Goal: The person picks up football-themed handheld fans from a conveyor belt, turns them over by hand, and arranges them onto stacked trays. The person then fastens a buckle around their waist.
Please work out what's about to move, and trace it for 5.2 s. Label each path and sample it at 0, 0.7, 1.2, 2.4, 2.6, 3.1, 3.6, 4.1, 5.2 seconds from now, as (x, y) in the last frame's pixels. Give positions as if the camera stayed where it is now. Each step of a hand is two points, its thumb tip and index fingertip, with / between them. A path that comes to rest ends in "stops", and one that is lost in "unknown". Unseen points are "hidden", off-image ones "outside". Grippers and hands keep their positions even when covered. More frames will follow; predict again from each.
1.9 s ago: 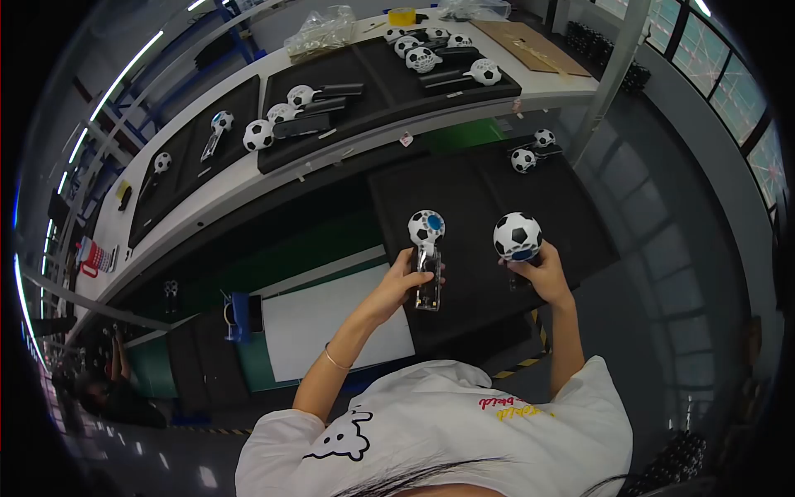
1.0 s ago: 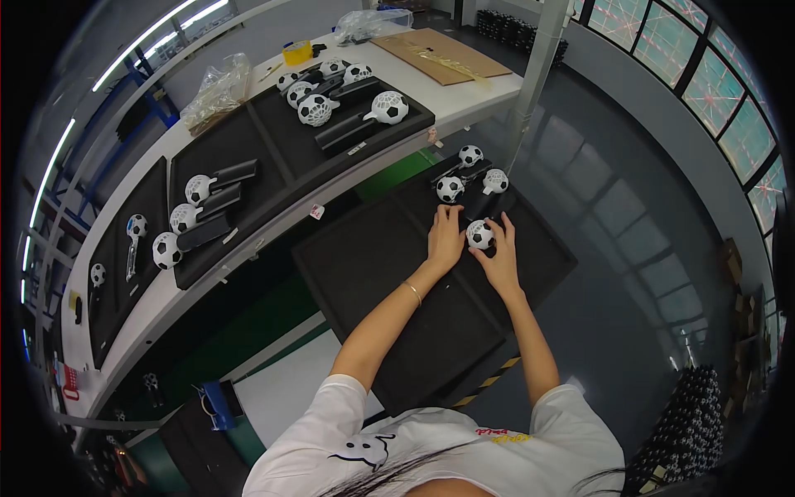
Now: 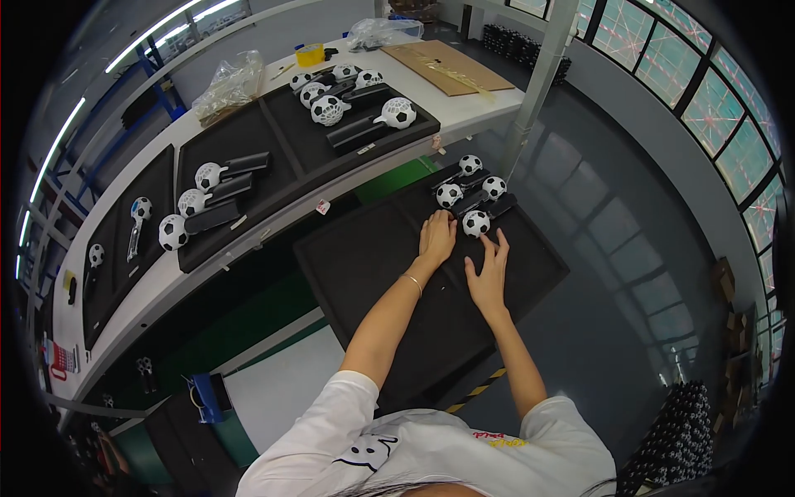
left hand: (453, 222)/(450, 219) (286, 396)/(286, 394) (348, 490)/(346, 489) (268, 462)/(265, 458) (260, 456)/(258, 457) (263, 450)/(265, 453) (264, 450)/(268, 453) (264, 451)/(266, 453) (210, 418)/(198, 421)
right hand: (469, 259)/(483, 234) (378, 343)/(381, 324) (306, 388)/(303, 378) (355, 398)/(359, 404) (365, 398)/(371, 406) (375, 396)/(377, 403) (369, 386)/(370, 393) (374, 400)/(374, 407) (339, 395)/(346, 403)

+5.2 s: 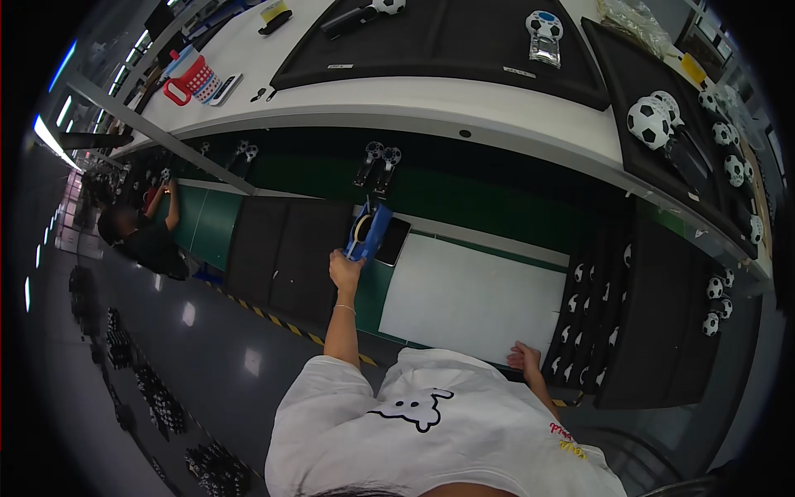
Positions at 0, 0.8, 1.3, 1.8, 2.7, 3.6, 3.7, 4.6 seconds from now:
football-themed handheld fan: (370, 159) (370, 159) (404, 175) (418, 175) (467, 319) (395, 389) (400, 385) (447, 453)
football-themed handheld fan: (389, 165) (389, 165) (420, 177) (429, 177) (498, 362) (487, 412) (490, 414) (488, 420)
left hand: (363, 261)/(342, 253) (392, 229)/(384, 212) (420, 194)/(398, 182) (428, 194)/(413, 186) (462, 342)/(455, 299) (383, 348)/(422, 365) (383, 346)/(427, 356) (445, 381)/(468, 423)
right hand: (518, 342)/(512, 350) (517, 342)/(511, 352) (518, 344)/(511, 354) (517, 346)/(510, 355) (523, 344)/(490, 331) (511, 407)/(483, 379) (507, 409)/(485, 382) (519, 359)/(493, 334)

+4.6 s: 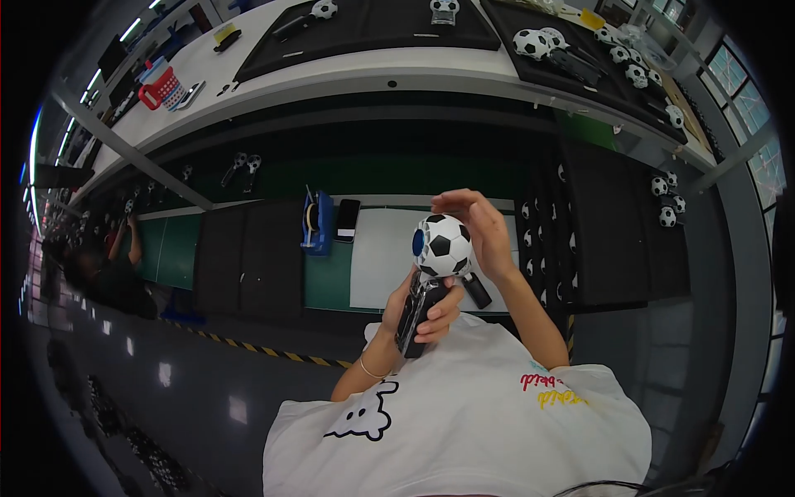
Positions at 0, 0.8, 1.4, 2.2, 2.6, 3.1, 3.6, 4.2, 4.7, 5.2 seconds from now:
football-themed handheld fan: (434, 272) (466, 295) (417, 289) (397, 258) (403, 277) (396, 299) (416, 293) (525, 238) (619, 240) (678, 238)
football-themed handheld fan: (470, 281) (470, 281) (467, 271) (473, 252) (475, 271) (473, 260) (493, 274) (587, 263) (650, 277) (675, 259)
left hand: (416, 257)/(450, 283) (447, 273)/(474, 300) (387, 298)/(435, 278) (388, 265)/(400, 250) (378, 271)/(423, 272) (371, 296)/(415, 293) (390, 294)/(433, 283) (512, 233)/(541, 230) (624, 239)/(627, 248) (676, 237)/(675, 223)
right hand: (473, 206)/(445, 200) (499, 222)/(468, 261) (460, 291)/(476, 276) (483, 256)/(468, 248) (491, 261)/(450, 273) (477, 277)/(476, 253) (510, 272)/(480, 274) (603, 267)/(582, 250) (650, 279)/(647, 269) (681, 267)/(682, 252)

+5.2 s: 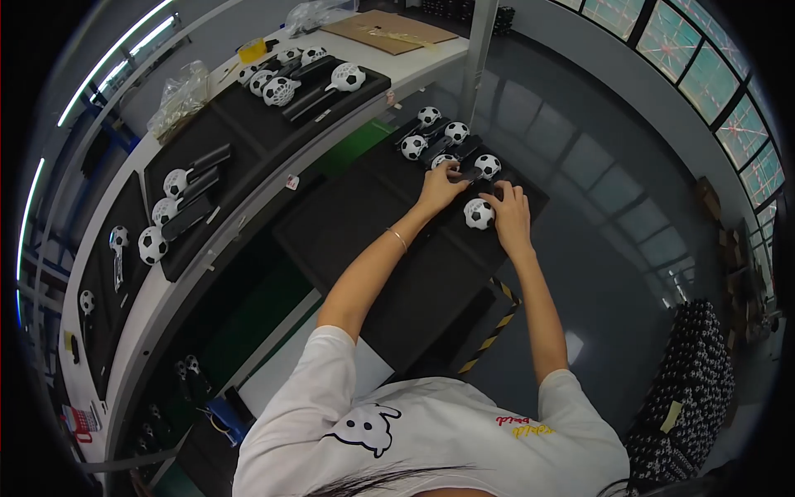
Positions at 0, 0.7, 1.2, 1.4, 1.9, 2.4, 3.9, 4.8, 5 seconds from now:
football-themed handheld fan: (486, 207) (487, 189) stops
football-themed handheld fan: (183, 375) (183, 375) (183, 375) (183, 375) (183, 375) (183, 375) (261, 363) (296, 361) (296, 358)
football-themed handheld fan: (196, 370) (196, 370) (196, 370) (196, 370) (196, 370) (241, 326) (318, 343) (367, 324) (365, 324)
left hand: (467, 185)/(458, 166) (453, 215)/(453, 197) (271, 371)/(274, 364) (302, 428)/(292, 424) (247, 398)/(241, 392) (225, 347)/(221, 357) (246, 437)/(244, 422) (278, 424)/(258, 380) (268, 409)/(276, 376)
right hand: (499, 209)/(486, 195) (475, 210)/(495, 190) (397, 356)/(398, 349) (325, 391)/(319, 378) (356, 398)/(342, 365) (355, 398)/(343, 366) (282, 410)/(260, 416) (341, 401)/(336, 355) (350, 387)/(333, 353)

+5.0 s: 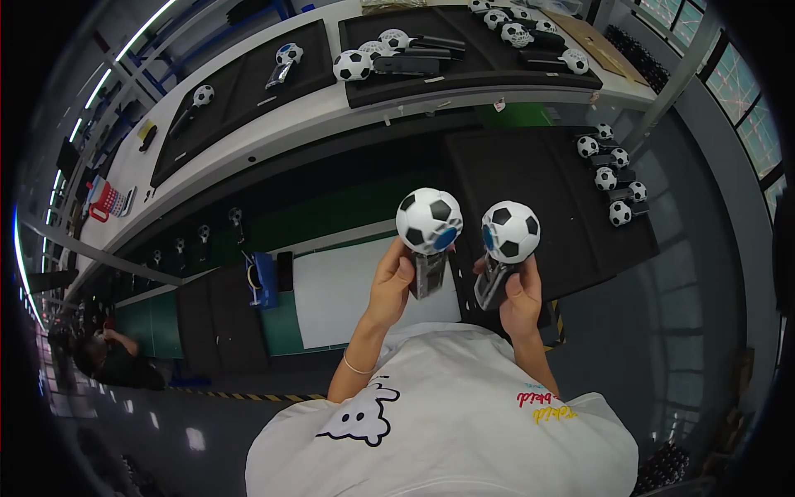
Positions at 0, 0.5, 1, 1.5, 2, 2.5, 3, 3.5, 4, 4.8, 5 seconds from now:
football-themed handheld fan: (430, 240) (497, 230) (632, 234) (641, 223) stops
football-themed handheld fan: (504, 248) (591, 272) (635, 268) (629, 254) (639, 246) stops
football-themed handheld fan: (204, 239) (204, 239) (204, 239) (204, 239) (204, 239) (204, 239) (204, 239) (204, 239) (204, 239) (236, 217) (241, 211)
football-themed handheld fan: (237, 222) (237, 222) (237, 222) (237, 222) (237, 222) (237, 222) (237, 222) (237, 222) (288, 203) (266, 225) (269, 219)
left hand: (409, 256)/(428, 234) (474, 217)/(502, 239) (625, 245)/(623, 227) (605, 250)/(612, 243) (604, 258)/(619, 243) (465, 213)/(471, 207) (362, 341)/(357, 337) (307, 266)/(306, 260) (309, 219)/(298, 222) (272, 224)/(259, 226) (279, 219)/(271, 223)
right hand: (512, 274)/(505, 241) (606, 274)/(574, 265) (641, 267)/(639, 254) (613, 258)/(637, 249) (620, 253)/(647, 247) (545, 228)/(557, 204) (416, 289)/(410, 279) (415, 302)/(421, 290) (413, 298)/(419, 287) (415, 280)/(423, 277) (413, 281)/(421, 278)

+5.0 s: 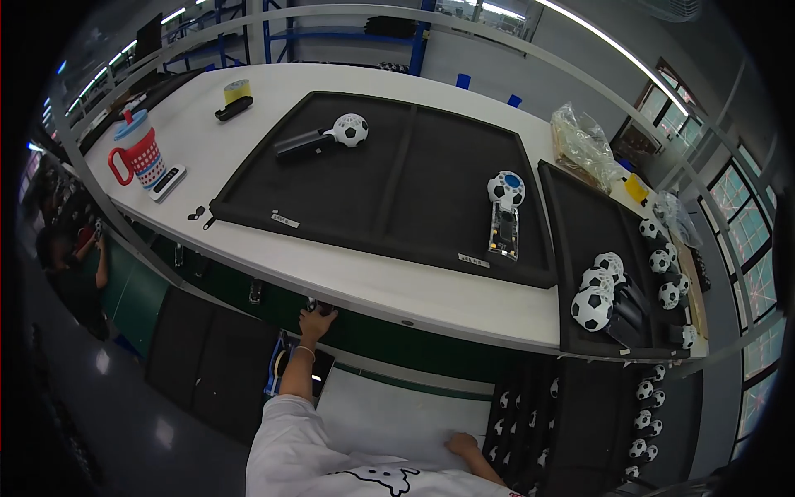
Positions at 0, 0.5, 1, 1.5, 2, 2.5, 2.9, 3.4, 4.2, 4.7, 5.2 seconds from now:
football-themed handheld fan: (313, 307) (437, 404) (449, 481) outside outside outside outside (556, 487) (605, 377) (598, 374) (598, 374)
football-themed handheld fan: (325, 309) (451, 410) (507, 480) outside (566, 493) (564, 486) (575, 482) (590, 479) (603, 418) (594, 399) (591, 396)
left hand: (338, 316)/(323, 309) (434, 431)/(424, 417) (440, 483)/(443, 451) (484, 482)/(508, 472) (494, 490)/(528, 492) (501, 490)/(533, 487) outside/(535, 468) (540, 476)/(558, 487) (593, 389)/(601, 365) (528, 386)/(538, 368) (370, 355)/(353, 345)
right hand: (446, 442)/(452, 440) (443, 408)/(436, 402) (514, 468)/(491, 460) (569, 488)/(546, 486) (580, 485)/(551, 483) (578, 483)/(555, 474) outside/(583, 460) (601, 481)/(583, 473) (608, 425)/(612, 415) (594, 414)/(600, 400) (498, 462)/(499, 452)

